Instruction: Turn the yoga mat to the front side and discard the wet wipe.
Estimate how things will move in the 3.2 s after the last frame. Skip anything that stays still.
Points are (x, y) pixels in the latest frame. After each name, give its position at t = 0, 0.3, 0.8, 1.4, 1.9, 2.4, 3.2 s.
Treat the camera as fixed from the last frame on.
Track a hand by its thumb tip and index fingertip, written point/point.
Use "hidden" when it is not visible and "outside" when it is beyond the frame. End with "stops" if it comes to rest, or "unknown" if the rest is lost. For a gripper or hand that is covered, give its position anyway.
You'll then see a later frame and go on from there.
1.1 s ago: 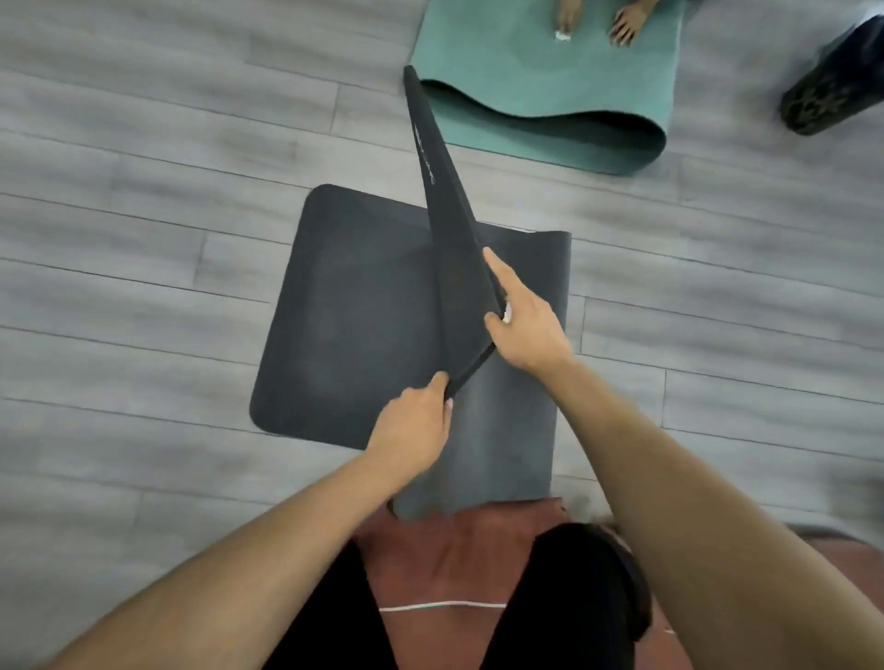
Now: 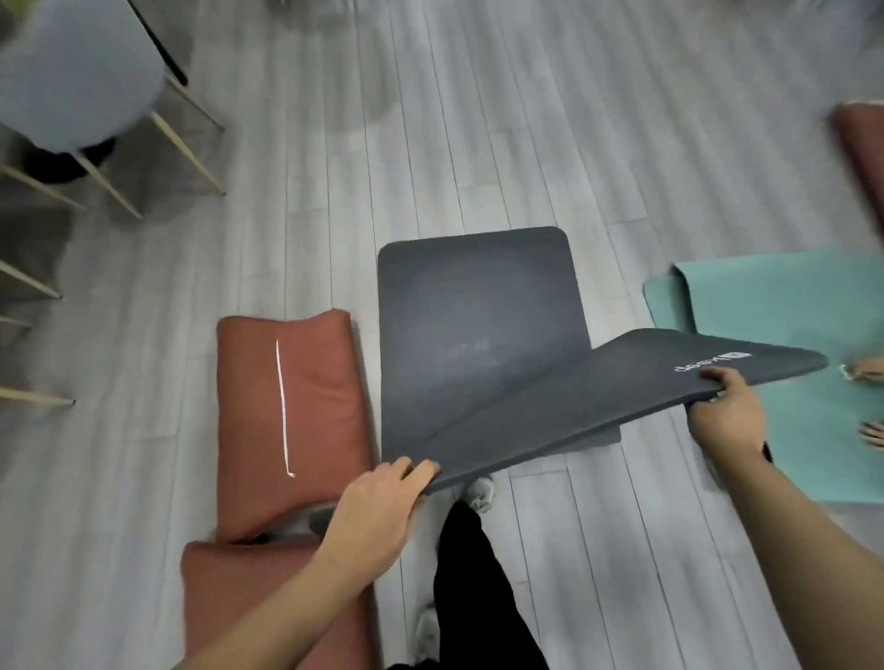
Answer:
dark gray yoga mat: (497, 380) (500, 551) outside outside outside outside outside
crumpled white wet wipe: (682, 402) (791, 484) outside hidden hidden outside outside
left hand: (419, 508)/(433, 478) outside outside outside outside outside outside
right hand: (701, 407)/(700, 376) (785, 498)/(771, 453) outside/(882, 577) outside outside outside outside

